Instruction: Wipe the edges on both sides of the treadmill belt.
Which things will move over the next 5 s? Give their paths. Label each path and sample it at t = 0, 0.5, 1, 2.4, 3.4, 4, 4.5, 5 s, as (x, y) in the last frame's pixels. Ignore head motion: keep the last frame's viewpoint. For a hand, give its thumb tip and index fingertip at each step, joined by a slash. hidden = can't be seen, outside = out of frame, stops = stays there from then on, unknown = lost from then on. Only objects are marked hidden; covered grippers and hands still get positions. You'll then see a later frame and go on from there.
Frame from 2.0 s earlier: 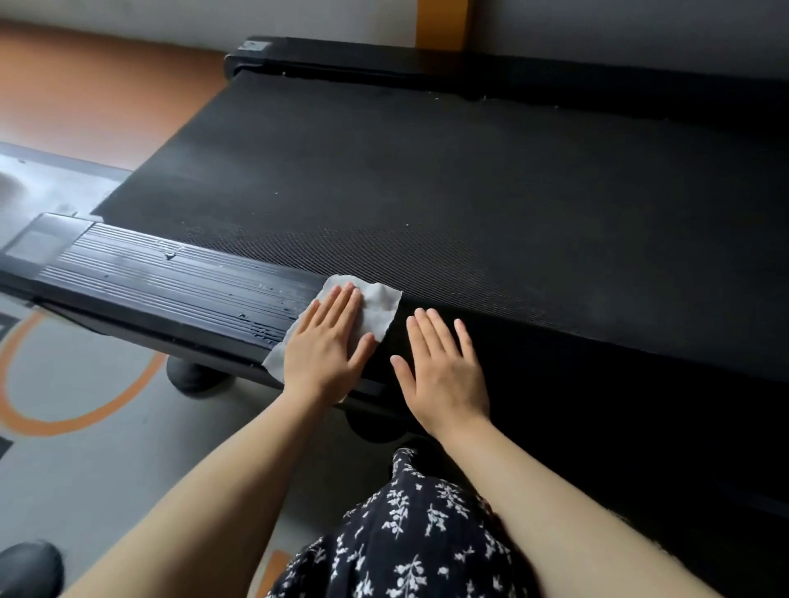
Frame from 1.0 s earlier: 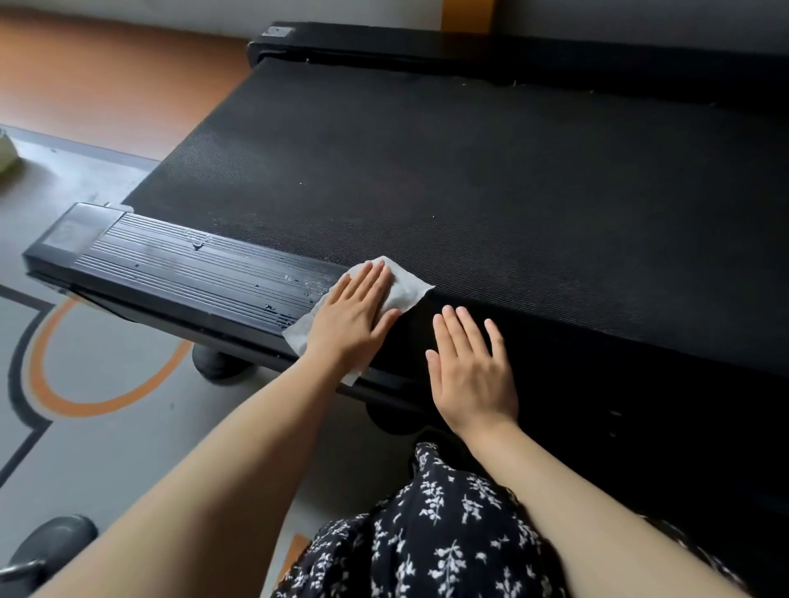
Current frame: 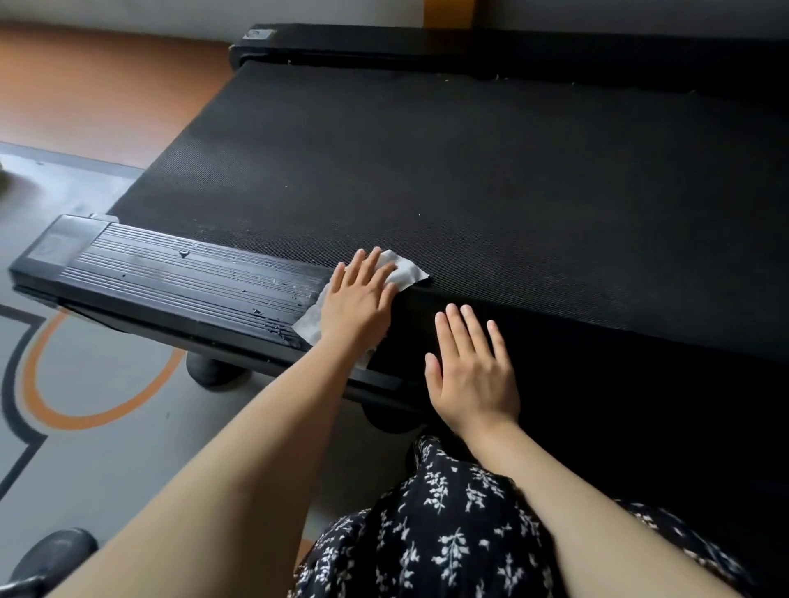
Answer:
white wet wipe: (361, 300) (385, 323) (333, 294) (300, 306) (299, 297) (248, 301) (271, 297) (258, 292)
left hand: (389, 280)/(391, 256) (414, 316)/(414, 279) (358, 278)/(344, 248) (332, 311)/(326, 275) (322, 287)/(304, 255) (261, 289)/(222, 276) (291, 277)/(268, 249) (278, 279)/(244, 261)
right hand: (433, 349)/(448, 315) (433, 349)/(448, 318) (432, 350)/(447, 319) (323, 358)/(363, 312) (315, 355)/(344, 285) (318, 354)/(346, 287) (318, 354)/(342, 283) (315, 352)/(340, 282)

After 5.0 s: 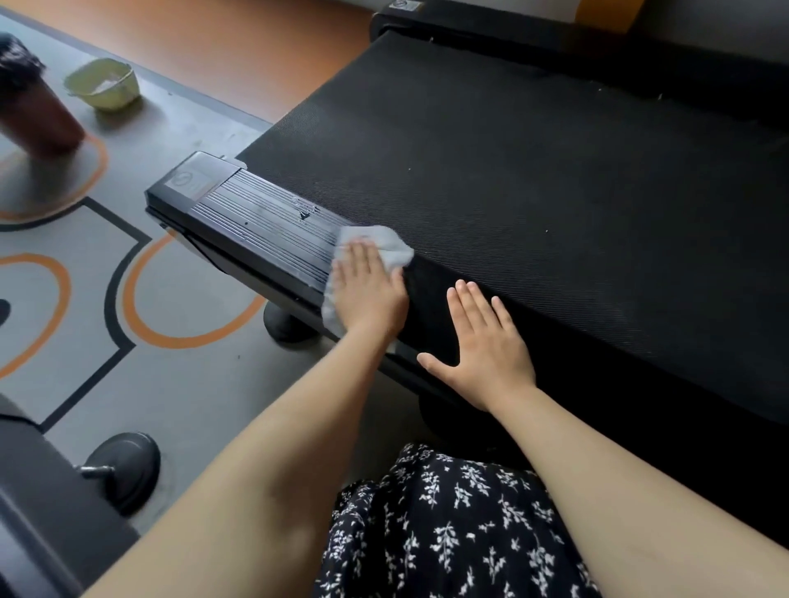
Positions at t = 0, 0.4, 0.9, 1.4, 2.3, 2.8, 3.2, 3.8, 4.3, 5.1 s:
white wet wipe: (367, 271) (374, 278) (347, 266) (388, 290) (352, 269) (348, 267) (325, 256) (346, 264) (316, 240) (296, 238)
left hand: (391, 264)/(361, 237) (392, 276)/(387, 242) (362, 269)/(352, 251) (405, 299)/(406, 275) (365, 275)/(360, 253) (360, 271)/(355, 253) (337, 261)/(336, 242) (376, 272)/(377, 240) (340, 229)/(315, 202) (321, 227)/(286, 201)
right hand: (424, 351)/(456, 284) (422, 352)/(457, 282) (423, 349)/(457, 281) (419, 348)/(456, 283) (420, 345)/(455, 279) (357, 337)/(400, 261) (357, 350)/(393, 269) (351, 348)/(388, 264) (357, 347)/(396, 276) (355, 343)/(396, 276)

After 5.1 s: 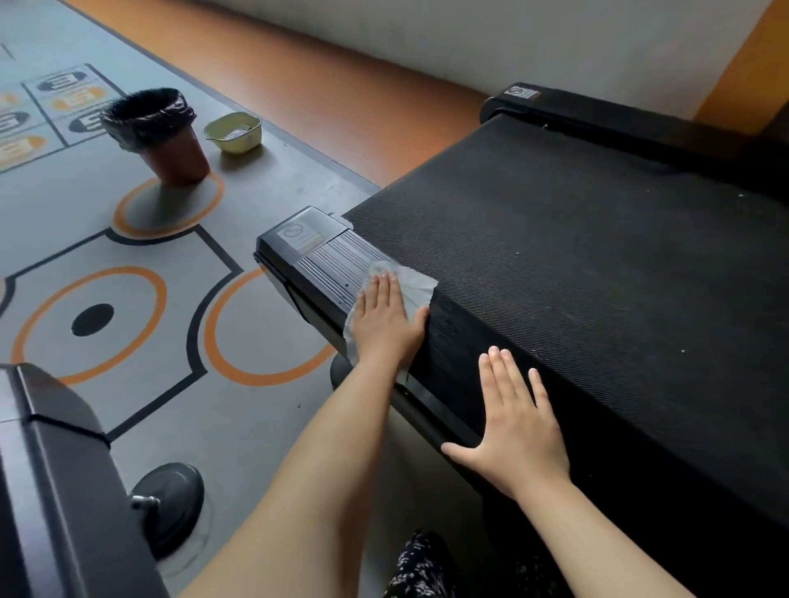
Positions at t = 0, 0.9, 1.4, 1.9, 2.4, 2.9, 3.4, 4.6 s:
white wet wipe: (392, 308) (372, 302) (438, 339) (421, 317) (374, 276) (359, 255) (351, 248) (327, 246)
left hand: (421, 302)/(389, 269) (374, 304)/(366, 281) (448, 360)/(453, 324) (438, 324)/(430, 287) (393, 281)/(380, 250) (383, 257)/(365, 230) (376, 245)/(362, 222) (347, 253)/(335, 234)
right hand: (444, 443)/(493, 370) (440, 430)/(494, 368) (440, 432)/(491, 372) (438, 431)/(488, 353) (403, 315)/(405, 282) (399, 311)/(402, 284) (405, 306)/(404, 281) (412, 305)/(416, 284)

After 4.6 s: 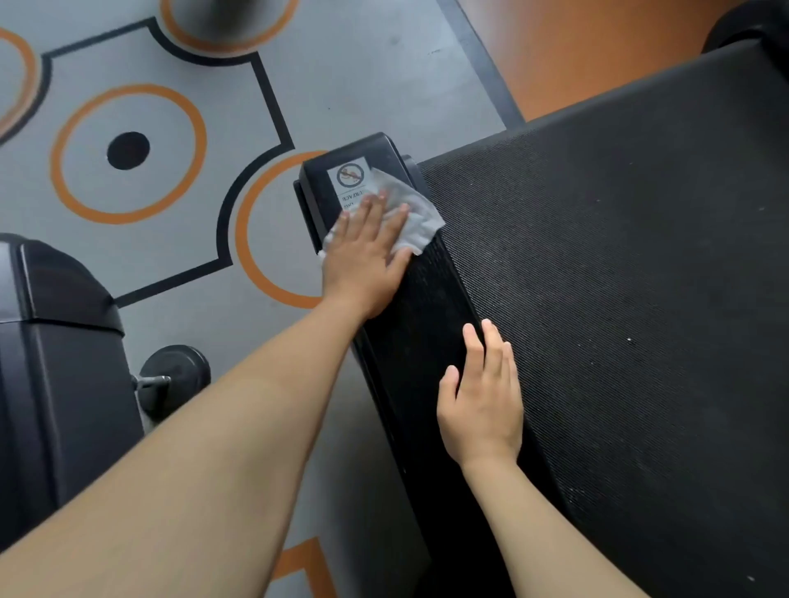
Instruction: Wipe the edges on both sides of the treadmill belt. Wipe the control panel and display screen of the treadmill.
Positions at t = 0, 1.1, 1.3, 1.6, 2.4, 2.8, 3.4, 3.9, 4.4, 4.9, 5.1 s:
white wet wipe: (385, 222) (364, 292) (376, 332) (382, 347) (413, 267) (420, 310) (423, 411) (328, 341) (148, 156) outside outside
left hand: (406, 245)/(401, 203) (382, 306)/(338, 277) (398, 351)/(351, 323) (405, 365)/(355, 332) (451, 280)/(447, 234) (432, 346)/(435, 305) (410, 453)/(422, 410) (312, 347)/(315, 318) (132, 166)/(145, 138) outside outside
right hand: (456, 365)/(474, 328) (455, 365)/(473, 328) (455, 365)/(474, 328) (456, 365)/(475, 328) (453, 366)/(473, 328) (452, 364)/(469, 332) (452, 385)/(464, 345) (355, 311)/(369, 285) (195, 103)/(206, 118) outside outside

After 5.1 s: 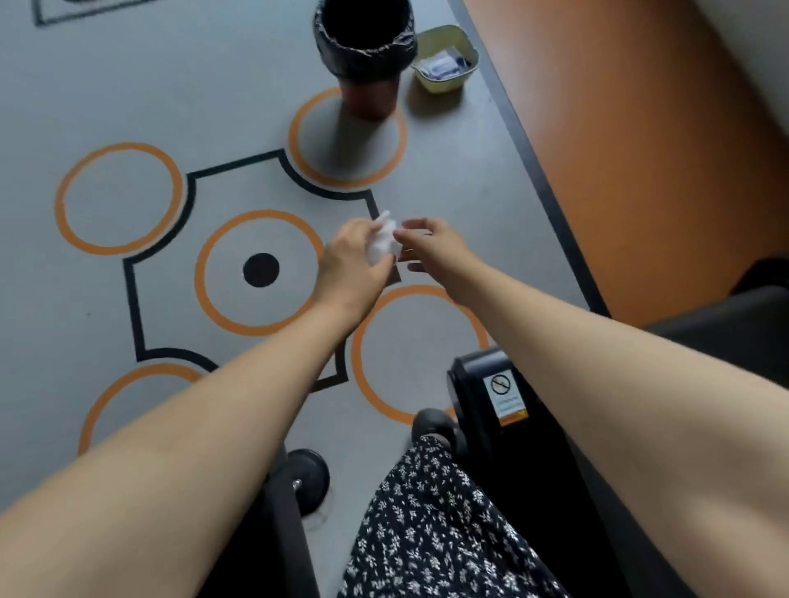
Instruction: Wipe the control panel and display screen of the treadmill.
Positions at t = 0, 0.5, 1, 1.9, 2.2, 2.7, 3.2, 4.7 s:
white wet wipe: (383, 238) (493, 34) outside outside hidden hidden hidden hidden
left hand: (389, 245)/(381, 218) (468, 1)/outside outside unknown
right hand: (393, 233)/(397, 228) (525, 7)/outside outside outside unknown

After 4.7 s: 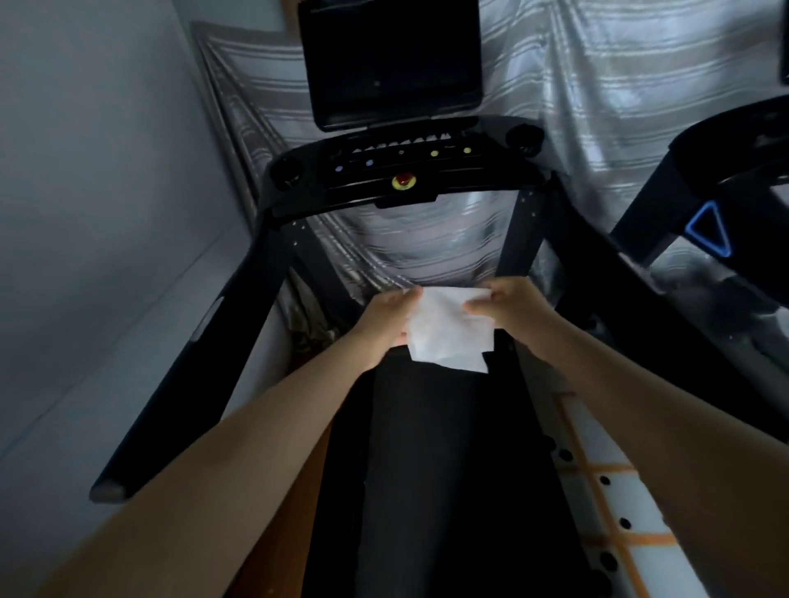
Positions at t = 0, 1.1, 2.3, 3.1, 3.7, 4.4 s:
white wet wipe: (449, 327) (350, 221) (257, 204) (266, 194) (266, 199) (267, 189)
left hand: (419, 290)/(426, 299) (339, 202)/(350, 211) (257, 176)/(269, 191) (271, 190)/(260, 190) (267, 198)/(261, 198) (267, 186)/(262, 188)
right hand: (463, 310)/(469, 311) (346, 202)/(345, 202) (273, 177)/(270, 155) (267, 181)/(269, 166) stops

